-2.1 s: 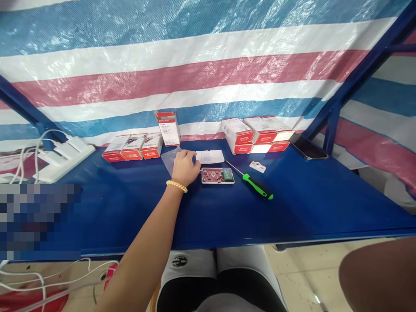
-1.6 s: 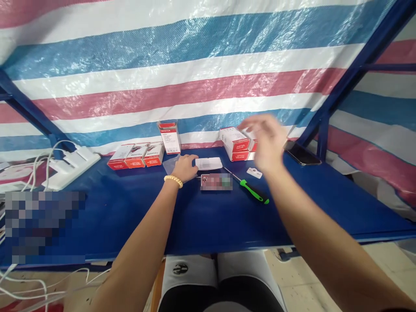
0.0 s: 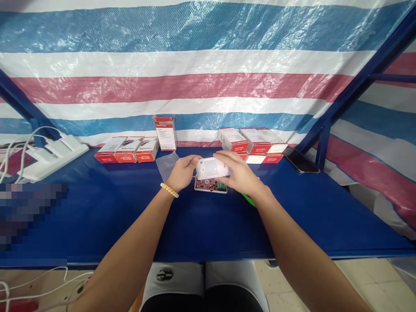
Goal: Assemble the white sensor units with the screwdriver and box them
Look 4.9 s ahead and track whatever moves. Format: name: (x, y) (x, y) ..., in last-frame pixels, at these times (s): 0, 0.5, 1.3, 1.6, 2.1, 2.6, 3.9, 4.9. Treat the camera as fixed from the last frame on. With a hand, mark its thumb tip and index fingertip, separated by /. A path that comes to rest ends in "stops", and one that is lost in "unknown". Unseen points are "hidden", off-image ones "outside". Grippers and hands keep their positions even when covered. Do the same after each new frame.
white sensor cover: (212, 168) (208, 178) (210, 177) (208, 180) (210, 180) (207, 175) (193, 166) (205, 173)
left hand: (199, 156)/(203, 160) (198, 194)/(199, 160) (202, 187)/(202, 159) (200, 191)/(204, 168) (206, 191)/(207, 170) (204, 165)/(201, 173) (192, 175)/(191, 159) (203, 186)/(205, 164)
right hand: (215, 177)/(211, 152) (211, 190)/(205, 169) (216, 193)/(211, 173) (215, 195)/(207, 175) (219, 194)/(210, 168) (215, 170)/(221, 176) (209, 181)/(206, 184) (217, 176)/(217, 172)

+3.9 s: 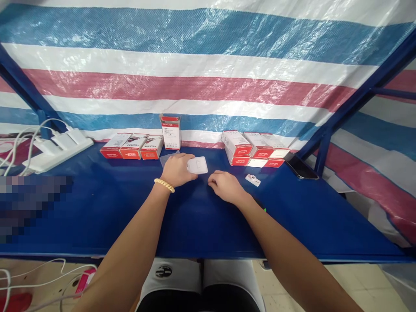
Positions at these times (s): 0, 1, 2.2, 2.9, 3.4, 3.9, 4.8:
white sensor cover: (197, 166) (209, 174) (211, 175) (213, 176) (214, 172) (203, 162) (202, 164)
green and black screwdriver: (253, 200) (253, 200) (253, 200) (253, 200) (253, 200) (247, 196) (274, 145)
left hand: (196, 175)/(195, 159) (207, 185)/(209, 165) (209, 183)/(212, 166) (209, 184)/(214, 167) (218, 186)/(216, 165) (203, 174)/(200, 156) (203, 176)/(204, 155)
right hand: (211, 181)/(208, 184) (221, 177)/(222, 173) (220, 178)/(223, 176) (221, 183)/(226, 175) (222, 174)/(225, 172) (241, 199)/(255, 192) (290, 138)/(284, 144)

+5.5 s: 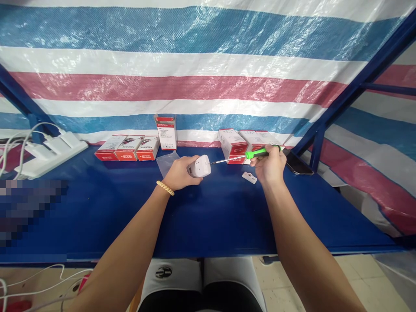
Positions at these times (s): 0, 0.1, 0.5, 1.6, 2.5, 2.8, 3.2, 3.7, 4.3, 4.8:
white sensor cover: (201, 166) (201, 167) (201, 167) (201, 167) (201, 177) (202, 180) (208, 184) stops
left hand: (201, 178)/(202, 157) (201, 178)/(203, 157) (202, 179)/(203, 158) (201, 178)/(199, 158) (199, 186)/(203, 171) (199, 191)/(202, 172) (211, 173)/(210, 162) (210, 168)/(207, 174) (208, 169)/(207, 174) (207, 170)/(204, 174)

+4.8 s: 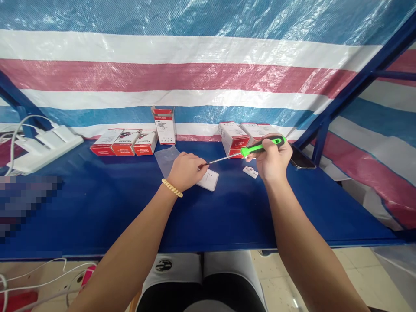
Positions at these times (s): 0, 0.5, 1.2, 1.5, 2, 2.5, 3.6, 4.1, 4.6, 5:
white sensor cover: (208, 179) (209, 178) (205, 175) (203, 167) (201, 167) (202, 168) (196, 165) stops
green and black screwdriver: (250, 150) (266, 146) (263, 147) (260, 148) (255, 150) (253, 151) (240, 156) (238, 159) stops
left hand: (207, 164)/(204, 169) (213, 190)/(209, 157) (202, 185)/(205, 167) (202, 176)/(205, 156) (206, 176)/(204, 160) (205, 176)/(204, 160) (199, 172)/(196, 158) (197, 171)/(193, 157) stops
right hand: (262, 137)/(263, 140) (284, 131)/(280, 139) (277, 131)/(275, 141) (273, 134)/(273, 142) (265, 135)/(266, 143) (262, 135)/(264, 143) (256, 139)/(261, 153) (250, 143)/(251, 160) (251, 144)/(245, 155) (251, 144)/(243, 154)

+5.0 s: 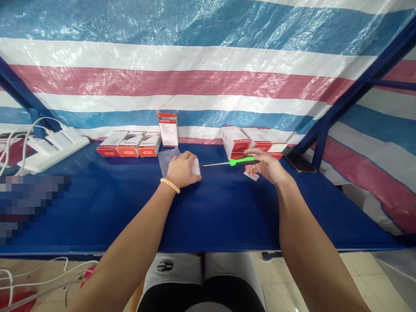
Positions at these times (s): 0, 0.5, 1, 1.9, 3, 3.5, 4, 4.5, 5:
white sensor cover: (196, 166) (195, 167) (199, 165) (219, 179) (221, 165) (220, 183) (222, 178) (220, 175) (213, 166)
green and black screwdriver: (237, 161) (236, 162) (246, 152) (237, 162) (248, 163) stops
clear plastic bag: (166, 159) (166, 159) (166, 159) (166, 159) (177, 160) (199, 157) (199, 155) (202, 146) (204, 142)
left hand: (198, 174)/(196, 160) (198, 174)/(196, 161) (207, 173)/(198, 157) (225, 186)/(223, 179) (176, 173)/(176, 175) (202, 167)/(203, 169) (204, 163)/(205, 166) (211, 166)/(212, 168) (212, 162)/(198, 155)
right hand: (252, 148)/(245, 157) (250, 152)/(246, 155) (259, 141)/(259, 149) (240, 154)/(242, 159) (222, 160)/(218, 158) (217, 177)/(214, 179) (219, 171)/(218, 175) (215, 169)/(213, 160) (213, 174)/(212, 159)

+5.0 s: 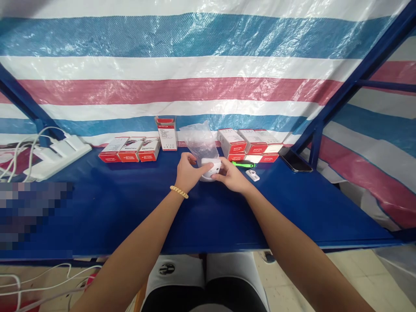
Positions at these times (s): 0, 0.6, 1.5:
clear plastic bag: (200, 146) (203, 149) (212, 161)
left hand: (209, 164)/(196, 158) (213, 171)/(199, 148) (211, 180)/(208, 161)
right hand: (211, 176)/(210, 162) (214, 169)/(214, 162) (210, 178)/(209, 167)

